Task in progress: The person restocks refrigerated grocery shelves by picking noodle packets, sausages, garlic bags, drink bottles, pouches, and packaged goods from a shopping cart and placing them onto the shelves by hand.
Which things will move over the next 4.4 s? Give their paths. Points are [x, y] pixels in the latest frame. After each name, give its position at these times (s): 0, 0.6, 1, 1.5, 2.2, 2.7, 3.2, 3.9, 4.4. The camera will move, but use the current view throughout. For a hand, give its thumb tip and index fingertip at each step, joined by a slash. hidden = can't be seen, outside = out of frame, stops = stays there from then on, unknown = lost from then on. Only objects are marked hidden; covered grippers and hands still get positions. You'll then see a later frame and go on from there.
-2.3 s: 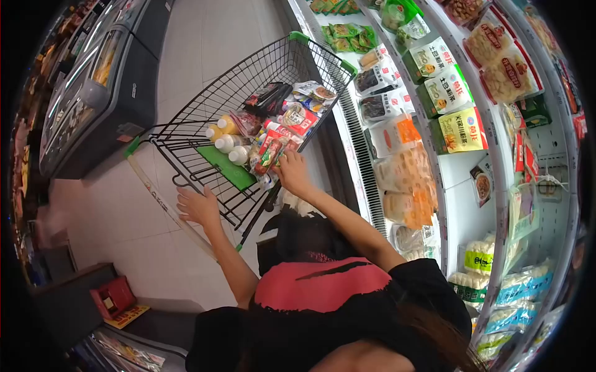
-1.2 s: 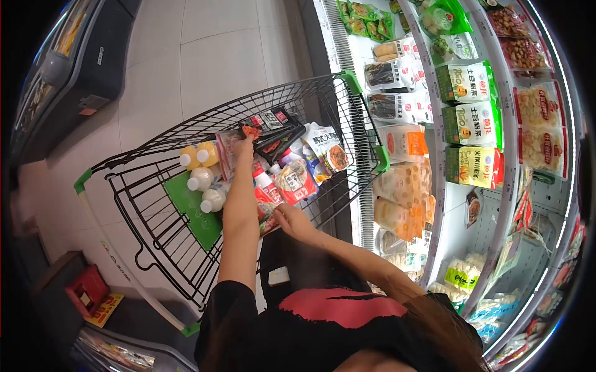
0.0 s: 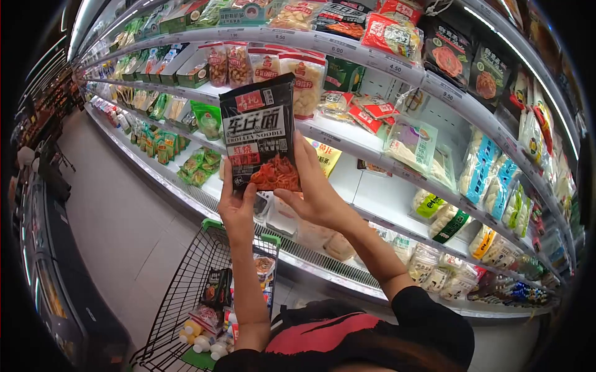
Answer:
black trolley noodle packet: [262, 136] [338, 15] [339, 22] stops
black fresh pasta packet with green label: [218, 286] [218, 286] [218, 286] [215, 286] [208, 284] [214, 240] [432, 128] [498, 88] hidden
left hand: [255, 184]/[230, 160] [323, 25]/[311, 13] [270, 157]/[264, 144] [215, 301]/[218, 306] [217, 298]/[219, 302] [216, 278]/[203, 262] [367, 173]/[359, 141] [482, 97]/[487, 88] [291, 251]/[289, 245]
right hand: [277, 194]/[298, 130] [346, 35]/[354, 27] [276, 145]/[280, 130] [235, 297]/[235, 294] [217, 294]/[222, 291] [243, 255]/[243, 238] [423, 190]/[451, 144] [499, 110]/[508, 107] [297, 238]/[296, 235]

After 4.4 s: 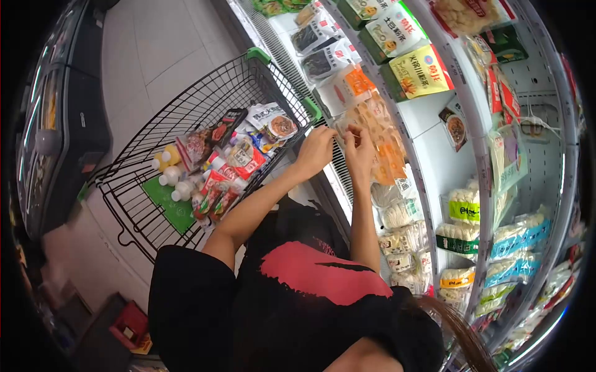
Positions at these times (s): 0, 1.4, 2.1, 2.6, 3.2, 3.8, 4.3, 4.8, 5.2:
wire shopping cart with green trim: [207, 156] [207, 156] [207, 156] [207, 156] [207, 156] [217, 143] [229, 166] [246, 206] [246, 241]
black fresh pasta packet with red label: [223, 130] [242, 104] [571, 176] hidden hidden hidden hidden hidden hidden
left hand: [332, 141]/[335, 133] [222, 135]/[213, 121] [555, 185]/[562, 153] unknown
right hand: [349, 132]/[350, 128] [261, 128]/[260, 115] [548, 232]/[566, 233] unknown

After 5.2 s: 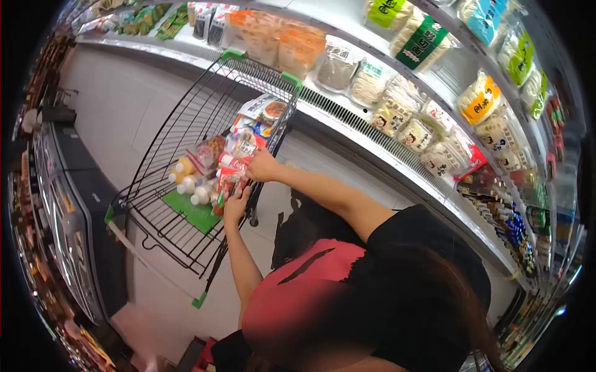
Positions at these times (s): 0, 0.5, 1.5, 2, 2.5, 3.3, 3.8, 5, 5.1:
wire shopping cart with green trim: [205, 169] [247, 209] [267, 198] stops
red sausage with green label: [223, 193] [223, 193] [296, 237] [296, 236] [423, 184] [542, 147] [540, 142] hidden hidden
red sausage with green label: hidden [326, 249] [326, 249] [326, 249] hidden hidden hidden [295, 228] [295, 228]
left hand: [248, 188]/[245, 199] [314, 231]/[294, 234] [289, 255]/[278, 257] [287, 255]/[273, 254] [413, 200]/[400, 196] [539, 143]/[544, 140] [538, 139]/[542, 132] [284, 232]/[282, 234] [285, 232]/[283, 235]
right hand: [249, 173]/[256, 171] [307, 202]/[313, 202] [310, 232]/[298, 220] [316, 223]/[304, 211] [443, 188]/[447, 171] [543, 160]/[546, 156] [541, 155]/[545, 153] [297, 224]/[304, 218] [298, 224]/[303, 219]

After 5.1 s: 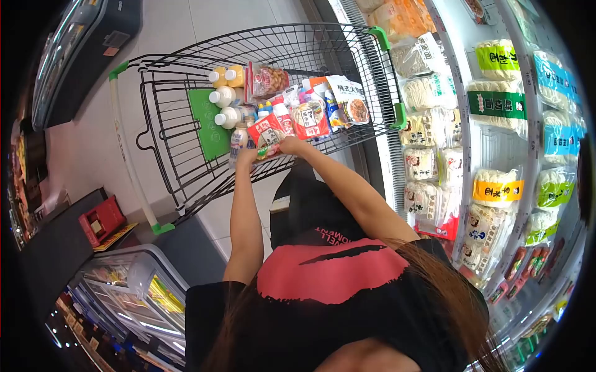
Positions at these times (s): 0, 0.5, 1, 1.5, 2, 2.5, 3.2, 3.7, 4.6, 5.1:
wire shopping cart with green trim: [261, 110] [261, 110] [261, 110] [261, 110] [261, 110] [261, 110] [261, 110] [272, 108] [230, 87] [226, 43]
red sausage with green label: [268, 152] [270, 144] [329, 110] [504, 252] [526, 286] [527, 276] [527, 274] [527, 274] [527, 274] hidden
left hand: [256, 149]/[252, 151] [254, 140]/[250, 142] [294, 106]/[289, 93] [497, 241]/[511, 231] [527, 274]/[536, 272] [523, 267]/[536, 263] [514, 274]/[525, 270] [338, 176]/[326, 161] [290, 126]/[285, 115] [292, 60]/[281, 50]
right hand: [274, 148]/[280, 148] [275, 143]/[283, 143] [359, 122]/[365, 122] [496, 267]/[502, 262] [516, 293]/[520, 296] [519, 279]/[521, 285] [510, 289]/[512, 298] [381, 188]/[389, 175] [306, 96]/[313, 94] [304, 29]/[308, 31]

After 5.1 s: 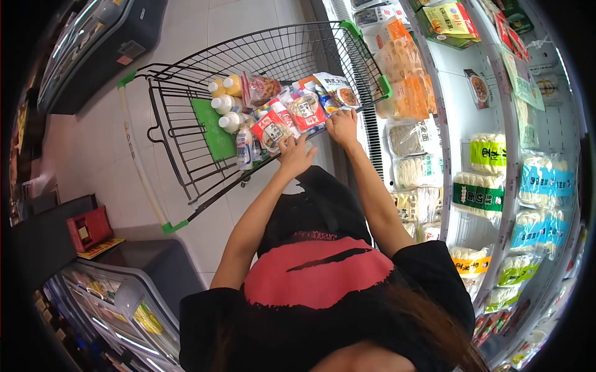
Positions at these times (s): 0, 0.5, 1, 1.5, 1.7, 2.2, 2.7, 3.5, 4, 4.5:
wire shopping cart with green trim: [253, 112] [265, 66] [263, 25] stops
red and clear udon packet: [272, 132] [278, 102] [272, 84] [278, 51] [307, 13] outside [488, 24] stops
red and clear udon packet: [304, 109] [304, 109] [304, 109] [304, 109] [304, 109] [304, 109] [304, 109] [289, 62] [297, 57] [287, 49]
left hand: [314, 151]/[305, 136] [271, 101]/[268, 106] [268, 92]/[265, 93] [270, 67]/[270, 61] [291, 26]/[294, 19] outside [456, 5]/[462, 2] [290, 71]/[288, 74] [290, 57]/[289, 59] [280, 52]/[280, 51]
right hand: [329, 119]/[331, 119] [306, 84]/[308, 83] [282, 74]/[287, 74] [287, 45]/[291, 49] [323, 16]/[323, 20] outside/[441, 4] [475, 19]/[486, 21] [296, 63]/[304, 62] [291, 67]/[299, 69] [298, 52]/[307, 55]

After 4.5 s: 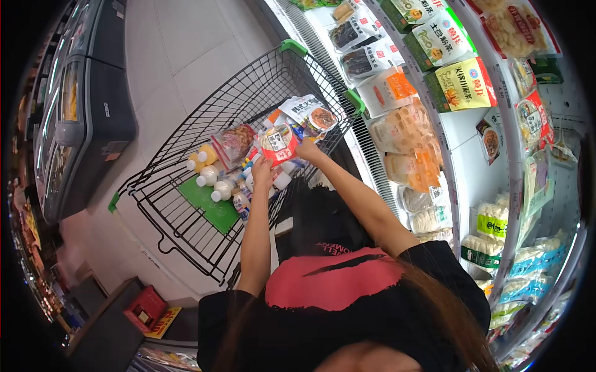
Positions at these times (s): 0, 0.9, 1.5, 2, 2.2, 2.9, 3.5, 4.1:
wire shopping cart with green trim: [237, 166] [237, 166] [237, 166] [258, 156] [252, 157] [234, 170] [202, 136] [184, 101]
red and clear udon packet: [277, 144] [490, 114] [543, 95] [538, 88] [535, 85] [525, 83] stops
left hand: [272, 158]/[271, 152] [494, 128]/[494, 101] [540, 95]/[542, 76] [342, 166]/[332, 141] [315, 191]/[307, 168] [299, 183]/[301, 170] [264, 151]/[267, 135] [238, 109]/[243, 96]
right hand: [292, 148]/[302, 142] [501, 157]/[527, 156] [544, 119]/[555, 123] [439, 98]/[458, 82] [511, 75]/[527, 78] [301, 162]/[307, 159] [266, 124]/[276, 127] [247, 88]/[252, 90]

